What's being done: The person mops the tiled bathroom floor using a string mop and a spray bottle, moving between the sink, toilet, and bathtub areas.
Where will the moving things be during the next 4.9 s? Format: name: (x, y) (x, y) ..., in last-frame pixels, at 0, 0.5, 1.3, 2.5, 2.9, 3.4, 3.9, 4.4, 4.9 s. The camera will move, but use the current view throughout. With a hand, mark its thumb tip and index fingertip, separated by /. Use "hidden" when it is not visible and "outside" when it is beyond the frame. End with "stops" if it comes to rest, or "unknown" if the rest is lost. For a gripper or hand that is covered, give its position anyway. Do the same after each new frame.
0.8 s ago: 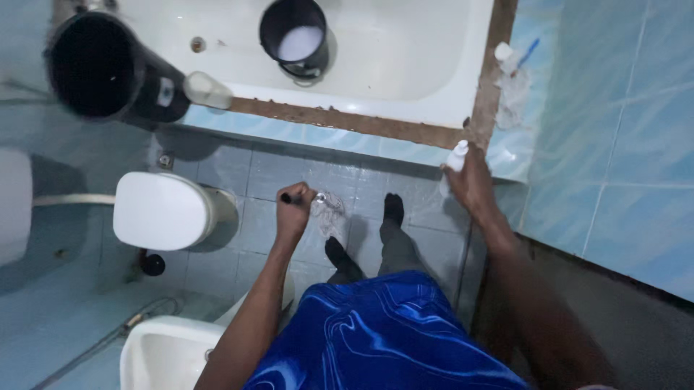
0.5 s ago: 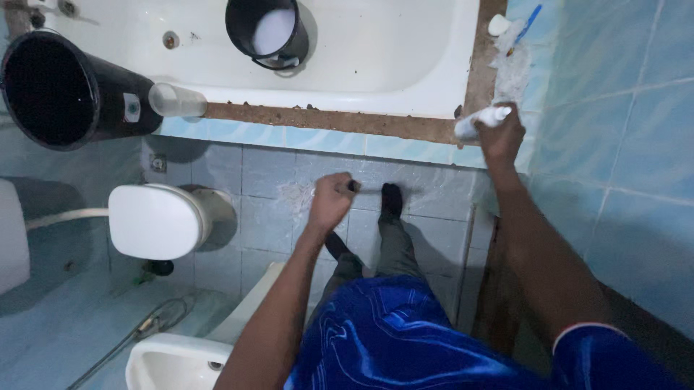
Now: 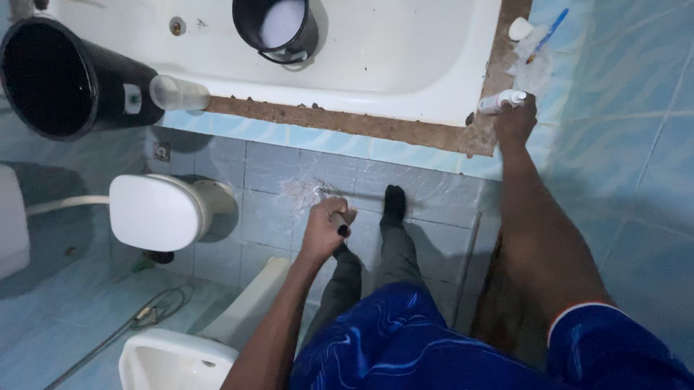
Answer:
string mop with long handle: (321, 196) (301, 251) (344, 350) outside outside outside outside outside outside
white spray bottle: (501, 103) (544, 147) stops
left hand: (354, 213)/(339, 217) (286, 238)/(283, 249) (363, 372)/(366, 357) outside outside outside outside outside outside
right hand: (505, 101)/(518, 94) (305, 277)/(304, 236) outside outside outside outside outside outside outside

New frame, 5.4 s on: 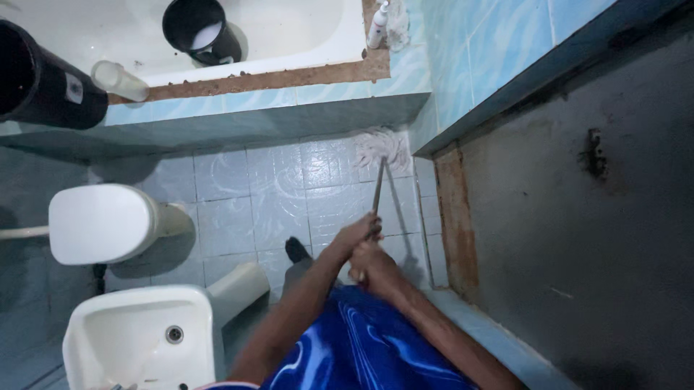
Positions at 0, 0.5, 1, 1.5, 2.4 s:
string mop with long handle: (378, 186) (332, 206) (288, 205) (250, 182) (232, 198)
left hand: (382, 239)/(378, 232) (344, 250)/(340, 247) (305, 254)/(302, 249) (262, 217)/(258, 213) (305, 221)/(307, 215)
right hand: (354, 272)/(359, 272) (301, 277)/(312, 278) (244, 285)/(253, 286) (211, 243)/(210, 241) (267, 218)/(268, 223)

